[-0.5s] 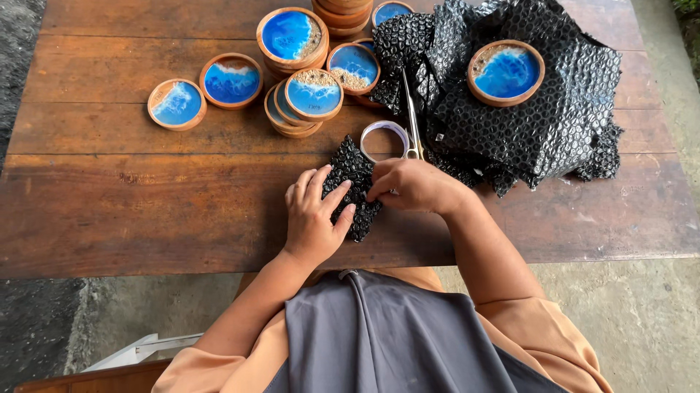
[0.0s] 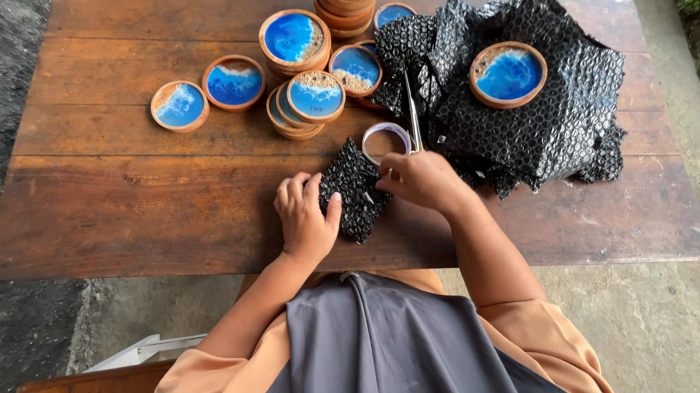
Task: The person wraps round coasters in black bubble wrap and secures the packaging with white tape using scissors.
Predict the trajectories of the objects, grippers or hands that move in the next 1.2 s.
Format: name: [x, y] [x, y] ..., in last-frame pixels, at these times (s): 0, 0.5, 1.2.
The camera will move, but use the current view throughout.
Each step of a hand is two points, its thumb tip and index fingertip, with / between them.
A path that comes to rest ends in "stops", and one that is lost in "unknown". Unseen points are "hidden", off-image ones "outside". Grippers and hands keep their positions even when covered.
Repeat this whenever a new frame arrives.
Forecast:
coaster wrapped in black bubble wrap: [352, 190] [353, 198] [363, 144]
roll of white tape: [386, 144] [386, 144] [350, 197]
left hand: [335, 197]/[319, 175] [331, 190]/[318, 168] [301, 109]/[303, 106]
right hand: [383, 185]/[386, 176] [371, 181]/[374, 164] [380, 146]/[379, 127]

